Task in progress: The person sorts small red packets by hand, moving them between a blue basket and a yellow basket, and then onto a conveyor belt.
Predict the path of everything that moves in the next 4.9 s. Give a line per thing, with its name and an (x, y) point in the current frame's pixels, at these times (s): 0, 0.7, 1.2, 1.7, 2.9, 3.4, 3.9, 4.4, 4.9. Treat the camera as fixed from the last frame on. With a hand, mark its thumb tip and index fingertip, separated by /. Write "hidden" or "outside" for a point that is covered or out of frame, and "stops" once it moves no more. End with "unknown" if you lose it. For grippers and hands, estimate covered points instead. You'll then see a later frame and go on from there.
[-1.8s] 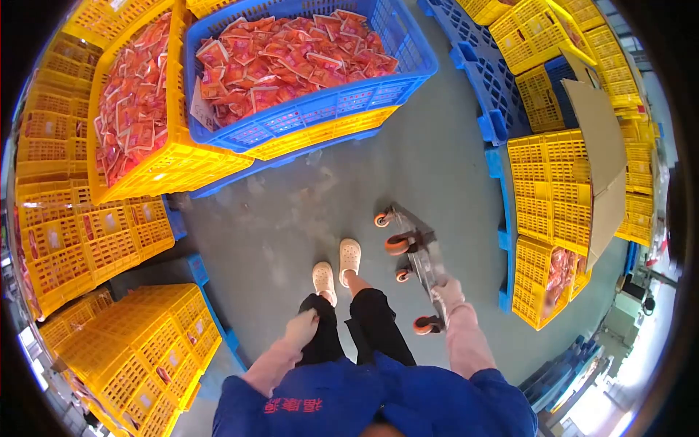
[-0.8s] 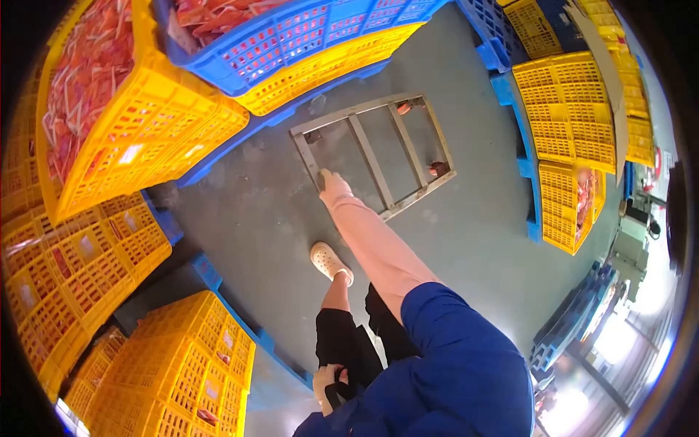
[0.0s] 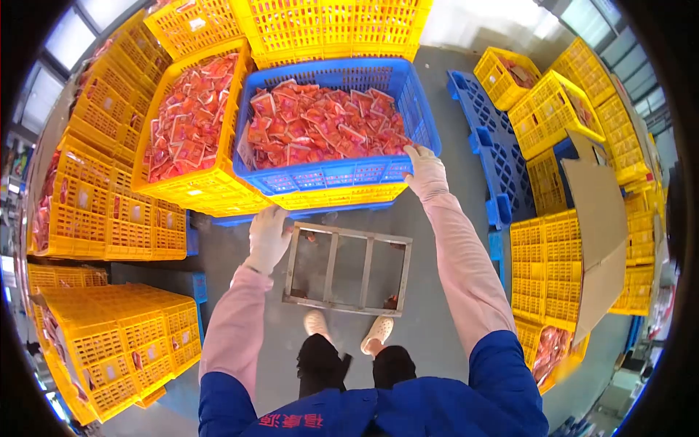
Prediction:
left hand: (288, 228)/(283, 216) (306, 176)/(296, 170) (355, 144)/(341, 146) (348, 138)/(338, 147) (339, 143)/(334, 145) stops
right hand: (405, 170)/(408, 146) (402, 166)/(405, 161) outside outside outside outside outside outside outside

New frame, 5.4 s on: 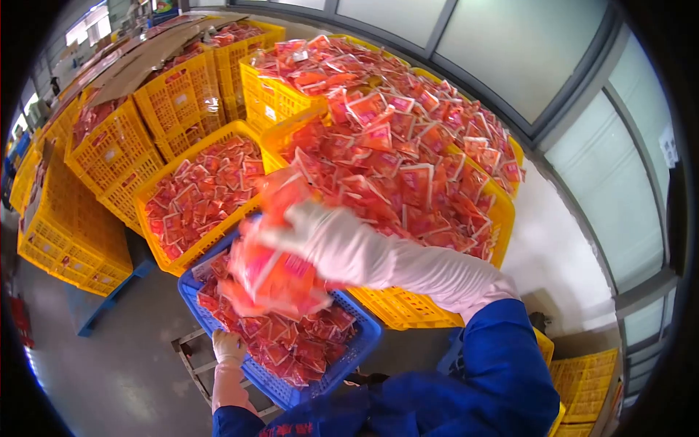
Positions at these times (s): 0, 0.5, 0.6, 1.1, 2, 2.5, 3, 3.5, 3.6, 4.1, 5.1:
handful of red packets: hidden (375, 147) (373, 148) (291, 268) hidden hidden hidden hidden hidden hidden hidden
handful of red packets: hidden hidden hidden hidden hidden (410, 217) (408, 220) (334, 292) (297, 319) hidden hidden
handful of red packets: hidden hidden hidden hidden hidden hidden hidden hidden hidden (361, 186) (351, 170)
right hand: (308, 255)/(273, 229) (375, 144)/(382, 113) (377, 146)/(380, 120) (326, 273)/(297, 214) (391, 211)/(392, 187) (426, 255)/(416, 203) (415, 235)/(407, 212) (374, 272)/(354, 214) (369, 235)/(352, 175) (348, 193)/(344, 167) (326, 180)/(325, 164)

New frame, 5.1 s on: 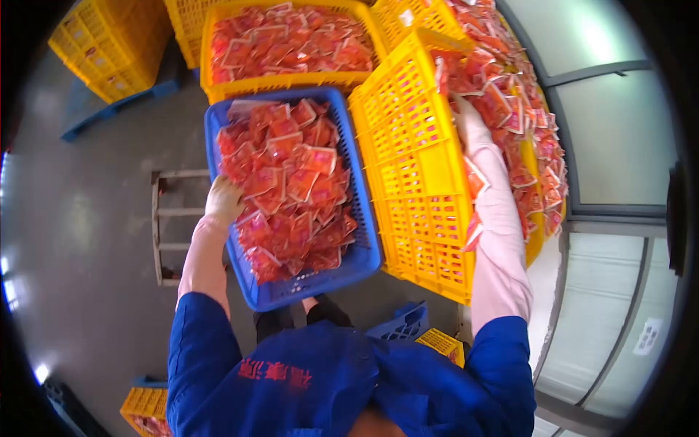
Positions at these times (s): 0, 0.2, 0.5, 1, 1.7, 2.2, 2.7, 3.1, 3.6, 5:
blue basket of red packets: (293, 197) (293, 197) (293, 197) (293, 197) (293, 197) (293, 197) (286, 195) (272, 203) (258, 205) (195, 223)
yellow plastic crate: hidden hidden hidden hidden hidden hidden (212, 235) (206, 240) (205, 246) (135, 263)
handful of red packets: (464, 115) (465, 111) (500, 117) (437, 178) hidden hidden hidden hidden hidden hidden
left hand: (242, 200)/(239, 196) (241, 200)/(239, 196) (242, 200)/(241, 195) (243, 200)/(241, 195) (245, 201)/(244, 196) (244, 205)/(242, 198) (225, 192)/(220, 185) (216, 206)/(210, 199) (204, 217)/(212, 198) (132, 224)/(133, 213)
right hand: (440, 106)/(444, 93) (461, 108)/(456, 103) (526, 105)/(520, 100) (435, 210)/(448, 187) (423, 220)/(437, 203) (357, 270)/(364, 254) (243, 288)/(252, 295) (253, 296)/(258, 297) (246, 295)/(249, 299) (152, 309)/(152, 314)

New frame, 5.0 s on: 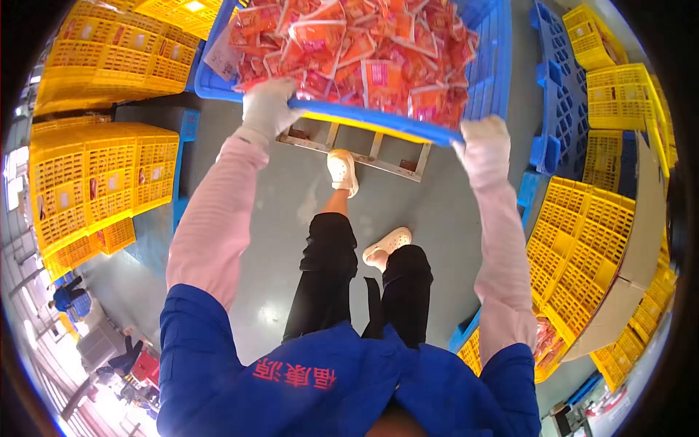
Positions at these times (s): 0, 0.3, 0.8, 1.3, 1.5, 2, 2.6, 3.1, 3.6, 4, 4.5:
blue basket of red packets: (358, 55) (355, 104) (358, 102) (323, 179) (321, 190) (318, 168) (311, 180) (312, 173) (318, 175) stops
yellow plastic crate: (366, 127) (360, 153) (351, 198) (313, 288) hidden hidden hidden hidden hidden hidden hidden
left hand: (305, 106)/(291, 95) (297, 167)/(281, 157) (299, 161)/(285, 149) (288, 268)/(271, 256) (293, 289)/(276, 278) (303, 292)/(283, 279) (358, 281)/(318, 311) (359, 276)/(322, 302) (359, 275)/(325, 302) (359, 272)/(325, 299) (404, 258)/(372, 297)
right hand: (453, 142)/(465, 137) (435, 225)/(447, 219) (434, 223)/(448, 223) (402, 306)/(416, 299) (445, 282)/(473, 263) (466, 116)/(487, 92) (407, 44)/(391, 38) (407, 43)/(393, 31) (404, 46)/(395, 35) stops

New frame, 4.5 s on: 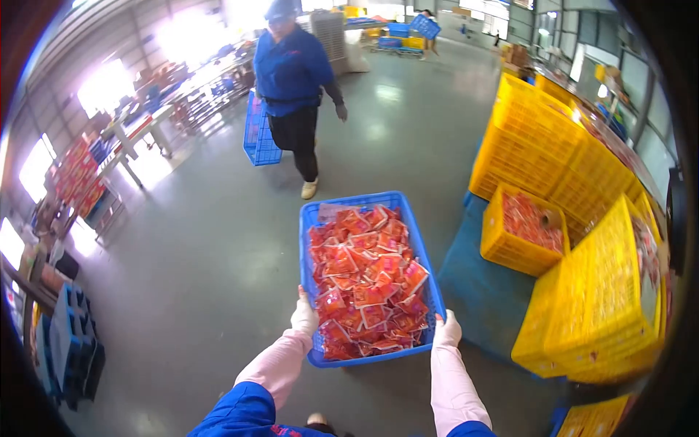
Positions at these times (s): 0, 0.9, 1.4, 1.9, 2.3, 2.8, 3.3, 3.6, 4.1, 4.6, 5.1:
blue basket of red packets: (368, 279) (373, 278) (375, 295) (379, 274) (375, 262) (369, 244) (364, 235) (359, 230) (350, 223) (344, 219) (340, 208)
left hand: (314, 309)/(298, 285) (313, 306)/(299, 286) (318, 321)/(302, 304) (326, 316)/(312, 307) (321, 302)/(308, 295) (323, 284)/(308, 279) (327, 273)/(311, 271) (321, 266)/(307, 264) (314, 258)/(300, 256) (307, 254)/(295, 252) (309, 241)/(298, 241)
right hand: (438, 313)/(443, 311) (440, 309)/(446, 306) (438, 321)/(445, 315) (448, 299)/(454, 290) (443, 279)/(449, 271) (438, 258)/(443, 252) (428, 241)/(432, 238) (421, 235)/(425, 231) (413, 227)/(415, 223) (405, 222)/(409, 218) (397, 204)/(398, 198)

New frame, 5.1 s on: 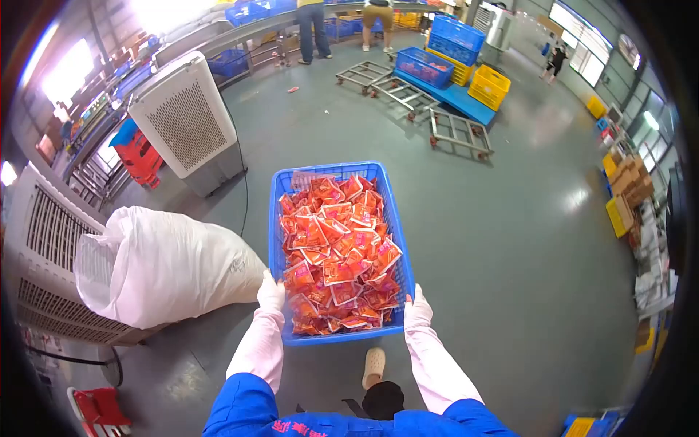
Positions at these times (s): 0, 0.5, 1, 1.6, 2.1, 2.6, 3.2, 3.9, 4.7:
blue basket of red packets: (340, 253) (335, 197) (329, 155) (324, 115) (317, 91) (311, 97) (308, 102) (309, 117) (299, 143)
single red packet: (293, 90) (293, 90) (293, 90) (293, 90) (293, 90) (293, 90) (293, 90) (312, 140) (327, 180)
left hand: (280, 279)/(269, 270) (284, 228)/(272, 222) (285, 183)/(276, 179) (293, 141)/(285, 138) (288, 112)/(282, 111) (282, 120)/(276, 120) (283, 126)/(276, 125) (285, 127)/(277, 127) (276, 131)/(273, 131)
right hand: (408, 296)/(417, 284) (405, 226)/(410, 215) (392, 178)/(397, 170) (380, 123)/(382, 116) (364, 96)/(365, 92) (349, 95)/(351, 92) (347, 101)/(349, 97) (348, 104)/(353, 103) (333, 185)/(332, 184)

